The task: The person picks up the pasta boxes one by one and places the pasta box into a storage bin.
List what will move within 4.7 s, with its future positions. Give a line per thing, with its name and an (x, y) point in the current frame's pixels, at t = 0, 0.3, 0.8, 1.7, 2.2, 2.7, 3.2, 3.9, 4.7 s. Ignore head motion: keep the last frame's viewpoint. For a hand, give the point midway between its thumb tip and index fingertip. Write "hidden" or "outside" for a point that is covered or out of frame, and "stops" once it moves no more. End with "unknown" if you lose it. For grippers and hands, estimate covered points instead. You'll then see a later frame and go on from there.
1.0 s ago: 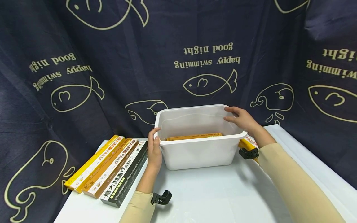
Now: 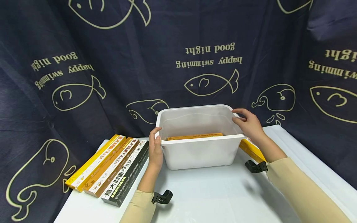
yellow pasta box: (257, 154) (257, 154) (257, 154) (257, 154) (257, 154) (257, 154) (257, 154) (257, 154) (264, 155)
right hand: (234, 114) (239, 115) (244, 119) (257, 132) (261, 140) (265, 144) (270, 150) (272, 155) (272, 160)

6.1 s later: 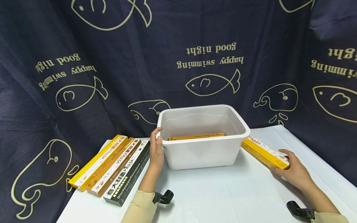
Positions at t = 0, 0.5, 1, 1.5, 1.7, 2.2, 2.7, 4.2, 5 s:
yellow pasta box: (266, 154) (268, 151) (270, 148) (271, 147) (271, 147) (272, 146) (273, 147) (277, 134) (277, 123)
right hand: (279, 160) (282, 155) (285, 151) (287, 149) (287, 149) (290, 149) (291, 149) (304, 140) (312, 130)

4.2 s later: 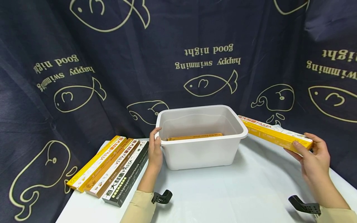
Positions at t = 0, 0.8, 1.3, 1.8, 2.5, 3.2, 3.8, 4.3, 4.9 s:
yellow pasta box: (273, 134) (274, 123) (274, 118) (265, 119) (260, 120) (254, 122) (245, 123) (237, 123) (229, 126)
right hand: (301, 139) (308, 130) (309, 127) (302, 125) (300, 119) (293, 114) (281, 110) (269, 108) (257, 110)

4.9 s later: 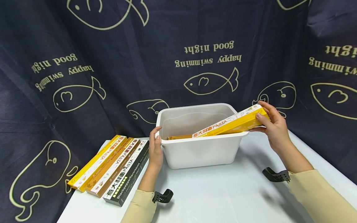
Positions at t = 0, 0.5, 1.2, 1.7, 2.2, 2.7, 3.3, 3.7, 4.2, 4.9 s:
yellow pasta box: (230, 125) (225, 128) (217, 131) (210, 132) (207, 133) (206, 134) hidden hidden hidden hidden
right hand: (258, 108) (249, 109) (243, 114) (235, 119) (234, 121) (233, 122) (233, 123) (235, 124) (239, 125) (240, 126)

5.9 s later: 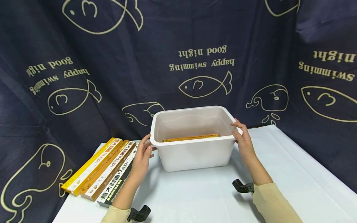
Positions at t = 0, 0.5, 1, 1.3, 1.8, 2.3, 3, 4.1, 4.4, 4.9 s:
black pasta box: (121, 177) (121, 177) (121, 177) (121, 177) (121, 177) (121, 177) (126, 175) (126, 175) (133, 176) (133, 176)
left hand: (151, 140) (141, 154) (128, 164) (123, 171) (120, 176) (116, 181) (115, 190) (114, 192) (113, 185) (122, 195)

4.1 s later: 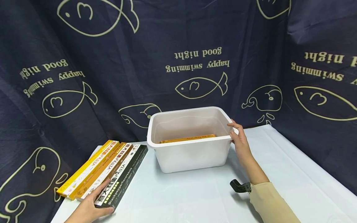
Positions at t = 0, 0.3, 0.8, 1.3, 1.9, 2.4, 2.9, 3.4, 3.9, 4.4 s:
black pasta box: (123, 177) (130, 177) (130, 178) (130, 177) (129, 173) (127, 170) (125, 169) (126, 169) (126, 170) (123, 166)
left hand: (111, 194) (109, 188) (119, 198) (120, 197) (113, 189) (108, 184) (104, 180) (106, 181) (105, 180) (102, 178)

